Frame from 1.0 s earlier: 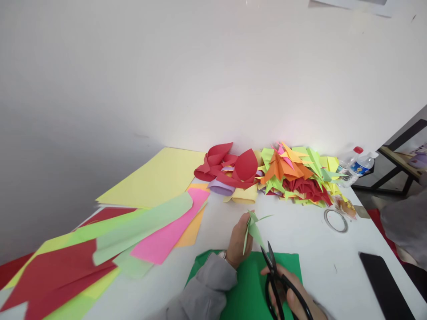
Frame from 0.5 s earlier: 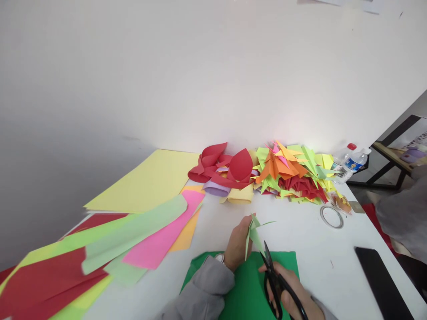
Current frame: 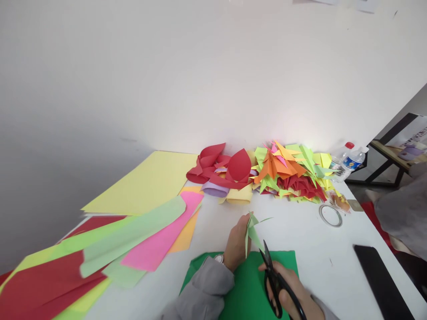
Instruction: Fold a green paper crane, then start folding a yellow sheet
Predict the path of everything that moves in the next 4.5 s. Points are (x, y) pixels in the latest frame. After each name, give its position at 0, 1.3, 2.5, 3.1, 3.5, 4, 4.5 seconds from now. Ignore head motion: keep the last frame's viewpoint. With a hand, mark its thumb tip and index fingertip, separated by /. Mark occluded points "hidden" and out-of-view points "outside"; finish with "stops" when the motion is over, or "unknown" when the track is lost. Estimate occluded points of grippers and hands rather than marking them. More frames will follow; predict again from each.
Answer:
right hand: (281, 295)/(256, 273) (283, 295)/(257, 273) (282, 296)/(259, 277) (282, 293)/(260, 278) (282, 294)/(260, 280) stops

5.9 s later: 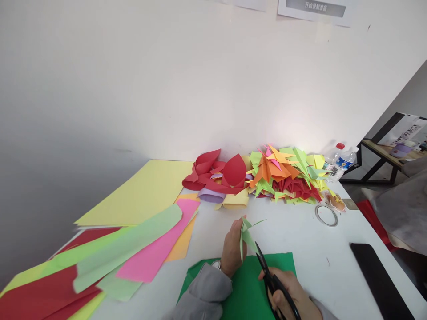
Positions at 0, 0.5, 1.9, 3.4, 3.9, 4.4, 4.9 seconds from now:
right hand: (274, 294)/(257, 287) (274, 294)/(257, 286) (274, 293)/(258, 289) (273, 289)/(260, 294) (272, 288)/(260, 294) (271, 290)/(260, 297) (270, 289)/(263, 297)

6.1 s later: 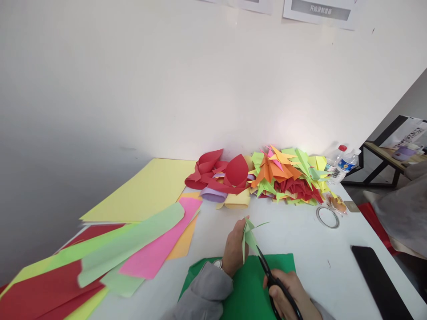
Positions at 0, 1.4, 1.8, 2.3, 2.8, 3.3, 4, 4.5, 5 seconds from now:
light green paper crane: (249, 236) (247, 233) (256, 230) (270, 238) (272, 238) (273, 238) (277, 242) (279, 246) (279, 247)
black scissors: (270, 276) (274, 272) (287, 259) (295, 264) (298, 265) (302, 261) (302, 262) (296, 260) (296, 261)
left hand: (243, 233)/(247, 218) (243, 230)/(246, 217) (255, 237)/(254, 215) (266, 253)/(267, 222) (271, 257)/(271, 226) (270, 249)/(272, 229) (279, 254)/(284, 245) (284, 259)/(287, 254) (282, 258)/(287, 250)
right hand: (270, 286)/(267, 299) (268, 294)/(263, 280) (271, 271)/(275, 252) (275, 273)/(282, 257) (281, 265)/(286, 252) (284, 261)/(292, 247) (284, 262)/(292, 247) (282, 259)/(286, 244) (284, 259)/(285, 245)

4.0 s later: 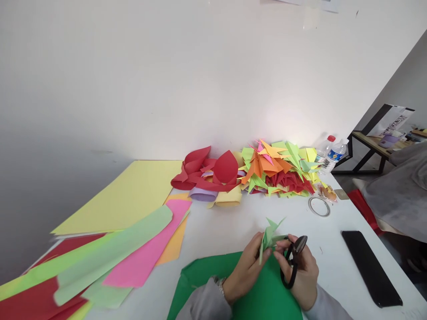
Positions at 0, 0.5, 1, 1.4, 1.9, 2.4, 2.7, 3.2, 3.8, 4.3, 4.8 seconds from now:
light green paper crane: (270, 236) (272, 240) (271, 240) (266, 243) (240, 222) (243, 223) (246, 225) (250, 228) stops
black scissors: (294, 252) (288, 251) (288, 252) (290, 262) (272, 259) (265, 277) (267, 274) stops
left hand: (271, 247)/(276, 238) (277, 252)/(280, 246) (274, 251)/(280, 242) (264, 251)/(266, 231) (238, 226)/(242, 211) (241, 230)/(241, 212) (246, 235)/(243, 213) (250, 238)/(250, 215) stops
right hand: (277, 254)/(284, 239) (275, 252)/(278, 237) (276, 251)/(278, 238) (275, 261)/(275, 250) (278, 287)/(259, 258) (276, 312)/(251, 283) (276, 308)/(253, 280) (274, 303)/(255, 282) (274, 305)/(256, 285) (275, 303)/(256, 288) (276, 300)/(255, 289)

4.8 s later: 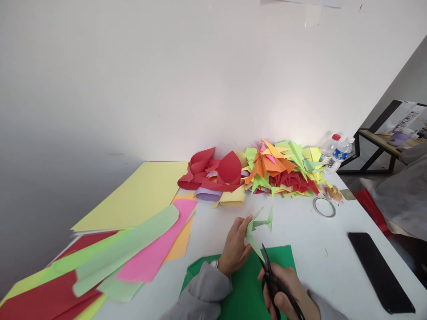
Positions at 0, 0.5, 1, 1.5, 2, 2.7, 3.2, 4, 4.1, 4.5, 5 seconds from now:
right hand: (278, 300)/(258, 288) (280, 301)/(258, 289) (279, 301)/(258, 290) (279, 301)/(258, 290) (276, 297)/(259, 292) (278, 295)/(259, 293) (279, 297)/(257, 296) (278, 294)/(258, 299) stops

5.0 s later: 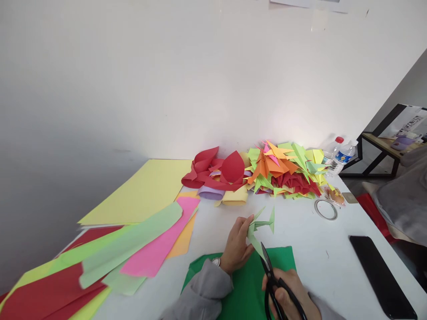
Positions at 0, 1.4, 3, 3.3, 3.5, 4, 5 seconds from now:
light green paper crane: (255, 228) (255, 228) (241, 218) (245, 215) (252, 217) (261, 237) (257, 244)
black scissors: (271, 274) (271, 275) (299, 233) (312, 218) (318, 212) (322, 211) (311, 224)
left hand: (255, 238)/(254, 214) (255, 238)/(254, 215) (243, 223)/(241, 207) (246, 219)/(248, 214) (255, 225)/(254, 231) (261, 239)/(260, 252) (260, 250)/(257, 262)
right hand: (279, 292)/(259, 299) (275, 292)/(263, 301) (291, 233)/(293, 224) unknown

